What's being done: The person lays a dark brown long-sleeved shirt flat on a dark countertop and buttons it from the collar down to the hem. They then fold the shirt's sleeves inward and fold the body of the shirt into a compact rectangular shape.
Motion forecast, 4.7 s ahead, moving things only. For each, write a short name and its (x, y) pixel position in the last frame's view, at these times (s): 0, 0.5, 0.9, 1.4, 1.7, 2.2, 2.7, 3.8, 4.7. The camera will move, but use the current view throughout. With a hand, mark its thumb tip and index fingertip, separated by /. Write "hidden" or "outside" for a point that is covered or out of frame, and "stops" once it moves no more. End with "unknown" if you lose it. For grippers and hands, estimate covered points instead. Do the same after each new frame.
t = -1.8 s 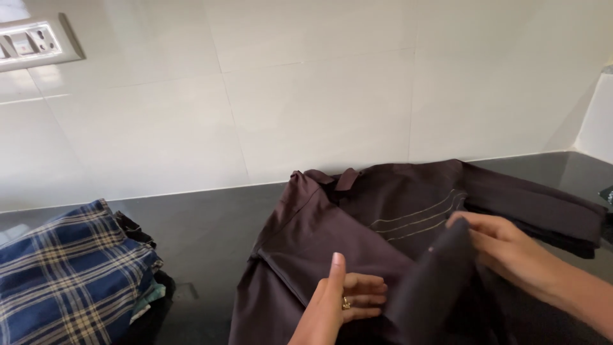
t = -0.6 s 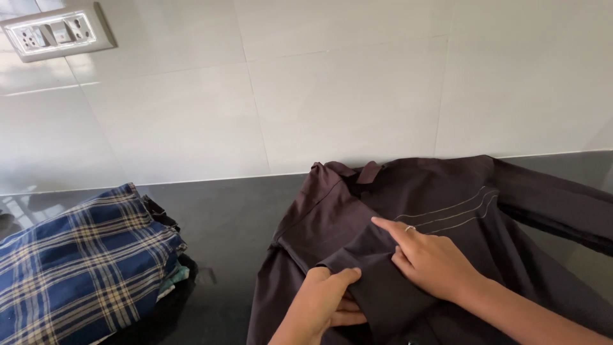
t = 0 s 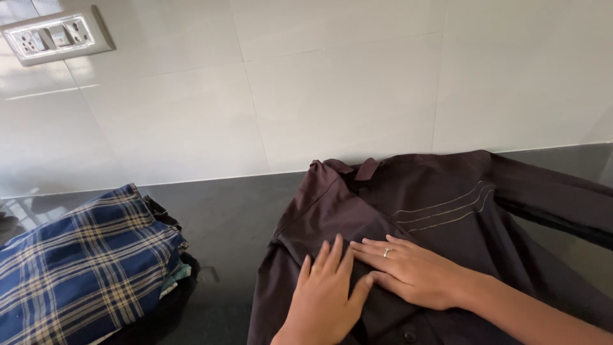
dark brown long-sleeved shirt: (407, 266) (406, 266) (408, 268) (401, 266) (406, 264) (404, 263) (398, 264) (392, 261) (392, 253)
left hand: (366, 280)/(344, 243) (311, 291)/(334, 262) (321, 293)/(326, 259) (316, 246)/(315, 245) (291, 240)/(292, 240) (295, 251)/(268, 240) (322, 264)/(308, 223) (281, 259)/(277, 232) (393, 264)/(362, 239)
right hand: (372, 274)/(356, 251) (416, 239)/(394, 236) (422, 252)/(398, 242) (398, 211)/(391, 210) (361, 191)/(368, 206) (346, 204)/(347, 192) (384, 225)/(388, 209) (389, 233)/(392, 215) (393, 248)/(395, 220)

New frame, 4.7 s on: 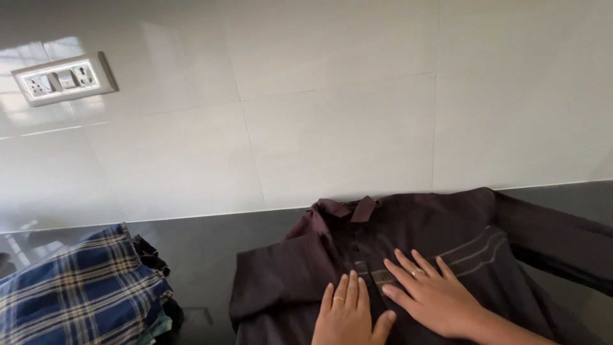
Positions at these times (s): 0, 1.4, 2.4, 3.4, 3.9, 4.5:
dark brown long-sleeved shirt: (388, 297) (373, 290) (376, 299) (380, 296) stops
left hand: (389, 310)/(355, 280) (345, 229)/(342, 226) (348, 227)/(345, 227) stops
right hand: (388, 292)/(390, 260) (354, 227)/(363, 236) (354, 233)/(360, 233) (356, 226)/(365, 236) (362, 224)/(360, 235) (360, 232)/(355, 230)

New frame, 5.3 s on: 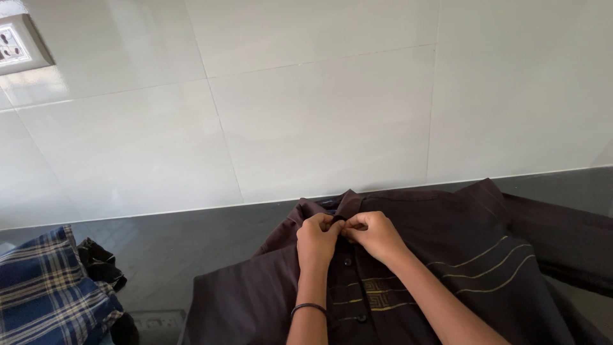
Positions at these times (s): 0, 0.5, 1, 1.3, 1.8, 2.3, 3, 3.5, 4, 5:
dark brown long-sleeved shirt: (372, 297) (372, 300) (372, 300) (373, 300) (370, 294) (367, 293) (373, 297) (378, 308) (370, 311) (371, 306)
left hand: (338, 222)/(331, 220) (336, 223)/(332, 219) (335, 223)/(331, 218) (333, 224)/(332, 220) (301, 217)/(288, 206) (304, 231)/(278, 225) (348, 258)/(342, 252) (337, 243)/(333, 249) stops
right hand: (346, 232)/(344, 229) (346, 227)/(348, 231) (346, 226)/(348, 226) (342, 229)/(349, 228) (381, 200)/(383, 189) (370, 228)/(378, 210) (355, 246)/(366, 242) (356, 250)/(359, 249) (354, 250)/(366, 257) (349, 243)/(348, 251)

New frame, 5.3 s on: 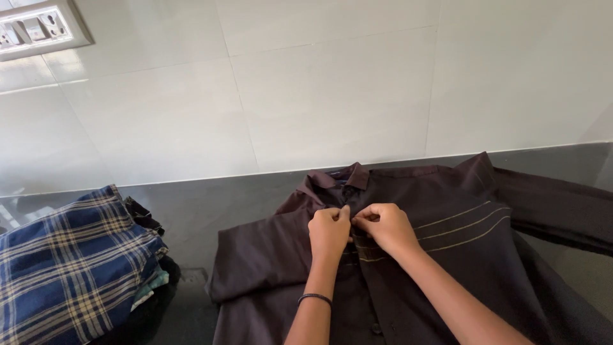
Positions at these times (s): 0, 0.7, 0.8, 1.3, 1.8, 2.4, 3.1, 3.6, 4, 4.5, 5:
left hand: (350, 210)/(349, 215) (350, 214)/(343, 213) (350, 214)/(344, 213) (349, 214)/(346, 215) (350, 215)/(347, 212) (353, 244)/(344, 237) (358, 261)/(358, 263) (353, 258)/(356, 260) (356, 252)/(356, 256) (360, 256)/(352, 253) (359, 260)/(352, 255)
right hand: (356, 220)/(358, 221) (358, 220)/(359, 219) (359, 219)/(360, 218) (359, 222)/(361, 218) (360, 218)/(363, 215) (367, 277)/(387, 259) (370, 249)/(372, 263) (371, 250)/(366, 262) (369, 259)/(365, 262) stops

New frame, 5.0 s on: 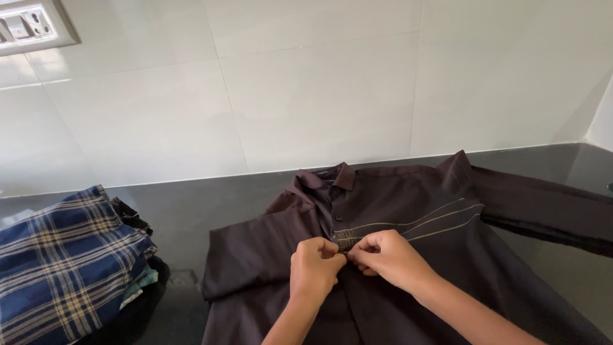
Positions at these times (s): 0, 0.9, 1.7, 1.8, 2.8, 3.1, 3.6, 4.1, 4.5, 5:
dark brown long-sleeved shirt: (366, 268) (365, 271) (364, 265) (363, 267) (363, 269) (363, 270) (364, 270) (364, 272) (366, 266) (364, 254)
left hand: (342, 257)/(335, 253) (342, 278)/(333, 278) (369, 329)/(365, 321) (368, 330)/(365, 322) (359, 305)/(361, 316) (369, 314)/(358, 319) (362, 316)/(354, 308) (359, 316)/(355, 305) (316, 233)/(297, 207) (316, 229)/(297, 212)
right hand: (350, 252)/(350, 258) (354, 322)/(386, 306) (376, 312)/(382, 323) (377, 313)/(381, 324) (369, 320)/(370, 322) (366, 325)/(372, 323) (372, 312)/(372, 321) (372, 321)/(375, 320) (377, 215)/(381, 192) (381, 215)/(385, 196)

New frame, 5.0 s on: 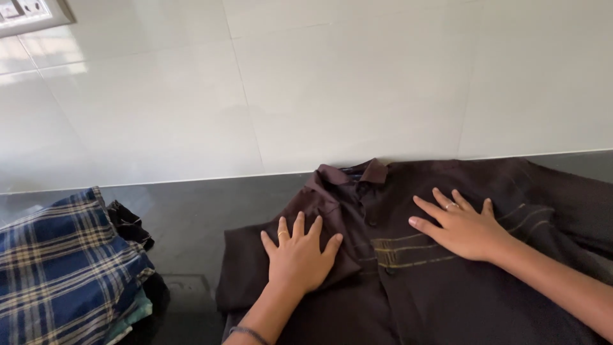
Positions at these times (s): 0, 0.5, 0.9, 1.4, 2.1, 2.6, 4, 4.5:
dark brown long-sleeved shirt: (395, 270) (390, 280) (402, 317) (398, 302) (402, 306) (405, 304) (403, 310) (405, 312)
left hand: (339, 240)/(316, 217) (357, 238)/(349, 218) (383, 334)/(349, 280) (368, 285)/(345, 251) (395, 323)/(385, 326) (391, 320)/(390, 325) (401, 315)/(385, 315) (389, 319)/(384, 319)
right hand: (415, 224)/(418, 200) (393, 231)/(395, 199) (439, 320)/(427, 267) (405, 273)/(405, 239) (413, 299)/(417, 313) (410, 303)/(422, 320) (400, 312)/(398, 321) (403, 312)/(398, 318)

